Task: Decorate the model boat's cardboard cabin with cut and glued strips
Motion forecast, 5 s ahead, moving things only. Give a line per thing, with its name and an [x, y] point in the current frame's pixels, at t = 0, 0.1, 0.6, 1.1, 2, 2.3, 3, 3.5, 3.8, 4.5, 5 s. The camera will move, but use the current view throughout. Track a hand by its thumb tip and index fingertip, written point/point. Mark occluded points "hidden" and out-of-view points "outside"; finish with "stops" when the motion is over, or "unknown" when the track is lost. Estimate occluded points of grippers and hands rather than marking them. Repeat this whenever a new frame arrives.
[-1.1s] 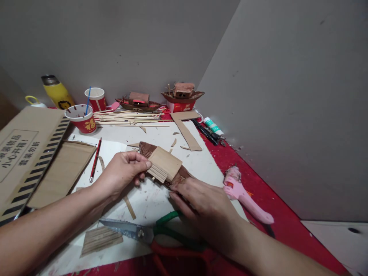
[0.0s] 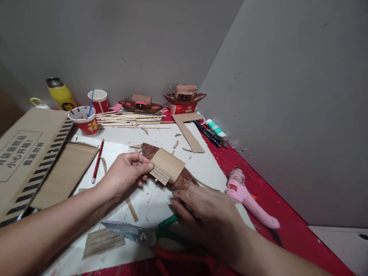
small corrugated cardboard strip: [160, 176] [160, 175] [160, 175] [160, 176] [160, 177] [159, 177] [159, 176] [160, 175] [159, 172] [175, 228] [116, 249]
left hand: [158, 165]/[150, 168] [158, 165]/[150, 169] [158, 164]/[151, 168] [158, 165]/[150, 168] [158, 166]/[150, 168] [157, 166]/[150, 166] [157, 166]/[149, 166] [157, 166]/[149, 166] [156, 161]/[150, 162] [190, 224]/[175, 215] [133, 240]/[128, 209]
right hand: [175, 200]/[180, 212] [176, 201]/[180, 213] [175, 200]/[179, 213] [175, 200]/[178, 211] [175, 198]/[178, 208] [175, 198]/[176, 206] [175, 199]/[177, 207] [174, 197]/[178, 207] [176, 201]/[174, 206] [182, 239]/[192, 253] [193, 266]/[176, 256]

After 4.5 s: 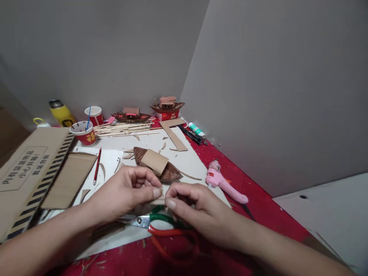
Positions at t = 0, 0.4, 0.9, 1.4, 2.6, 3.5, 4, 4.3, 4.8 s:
scissors with green and orange handles: [149, 223] [149, 224] [185, 250] [168, 269] outside outside outside outside outside
small corrugated cardboard strip: [159, 199] [118, 211] [91, 269] outside [99, 269] [95, 259] [93, 266] [93, 264] [94, 261]
left hand: [166, 191]/[159, 191] [128, 199]/[125, 187] [86, 272]/[84, 242] outside/[74, 265] [93, 262]/[93, 245] [90, 257]/[92, 236] [84, 263]/[87, 239] [86, 262]/[89, 238] [89, 257]/[91, 235]
right hand: [165, 207]/[173, 217] [180, 237]/[168, 233] outside outside/[172, 256] outside outside/[175, 260] outside outside outside

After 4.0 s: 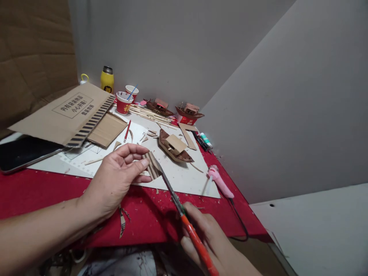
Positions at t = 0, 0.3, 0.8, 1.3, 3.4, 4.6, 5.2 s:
scissors with green and orange handles: [181, 212] [180, 210] [177, 210] [180, 195] [150, 192] [229, 158] [206, 162]
small corrugated cardboard strip: [153, 166] [152, 165] [151, 165] [147, 156] [162, 94] [199, 155] [189, 132]
left hand: [153, 158]/[147, 153] [154, 159]/[147, 154] [154, 159]/[147, 153] [148, 151]/[141, 144] [162, 85]/[159, 87] [197, 143]/[191, 133] [197, 132]/[185, 133]
right hand: [181, 236]/[177, 219] [177, 232]/[177, 228] [176, 224]/[179, 232] [176, 209]/[183, 216] [160, 201]/[163, 197] [217, 173]/[207, 166] [205, 169]/[191, 168]

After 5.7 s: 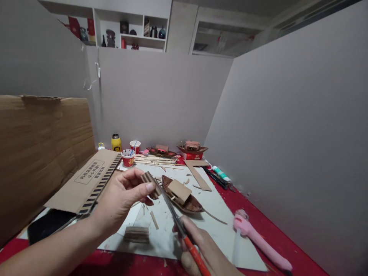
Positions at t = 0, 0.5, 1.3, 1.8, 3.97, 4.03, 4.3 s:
scissors with green and orange handles: [182, 232] [181, 232] [181, 234] [181, 233] [167, 243] stops
small corrugated cardboard strip: [151, 186] [154, 189] [155, 189] [159, 195] [168, 176] stops
pink hot glue gun: [254, 236] [254, 236] [254, 236] [254, 236] [316, 222] [316, 238] [243, 225]
left hand: [156, 185]/[151, 185] [160, 189]/[154, 189] [156, 181]/[152, 185] [161, 189]/[155, 191] [172, 172]/[165, 173] [172, 172]/[166, 174] [172, 175]/[166, 177]
right hand: [177, 252]/[172, 228] [178, 250]/[181, 251] [177, 247]/[186, 260] [175, 249]/[182, 255] [299, 225]/[276, 219] [283, 224]/[266, 218] [224, 216]/[216, 217]

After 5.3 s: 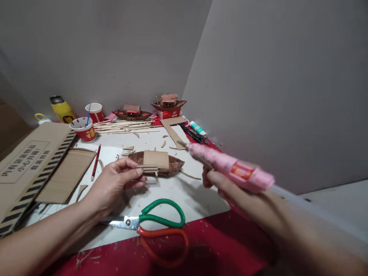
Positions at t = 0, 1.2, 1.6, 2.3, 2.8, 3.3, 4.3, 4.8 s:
small corrugated cardboard strip: [148, 169] [158, 166] [157, 165] [154, 168] [135, 184] stops
pink hot glue gun: [231, 166] hidden [197, 179] [196, 185] [182, 191] [178, 192] [183, 192] [190, 193]
left hand: [146, 170]/[138, 170] [156, 168]/[148, 180] [156, 167]/[148, 179] [155, 169]/[148, 179] [145, 169]/[143, 171] [149, 167]/[149, 174] stops

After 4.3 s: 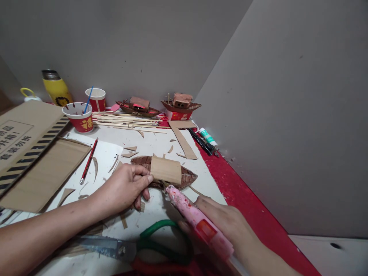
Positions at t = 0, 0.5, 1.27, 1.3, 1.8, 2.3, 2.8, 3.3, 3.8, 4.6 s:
small corrugated cardboard strip: [141, 206] [141, 206] [141, 206] [141, 206] [141, 206] [141, 206] [137, 212] [186, 247] [163, 184] [163, 183]
pink hot glue gun: [197, 219] [208, 224] [201, 221] [200, 221] [194, 219] [211, 206] [225, 195] [222, 198] stops
left hand: [153, 176]/[152, 185] [153, 176]/[152, 186] [153, 176]/[153, 185] [153, 176]/[153, 185] [155, 177]/[153, 187] [148, 173]/[141, 180] [130, 208]/[129, 207] [190, 246]/[168, 230] [154, 168]/[150, 165] [156, 171]/[159, 168]
right hand: [181, 218]/[194, 218] [194, 222]/[200, 225] [182, 219]/[194, 219] stops

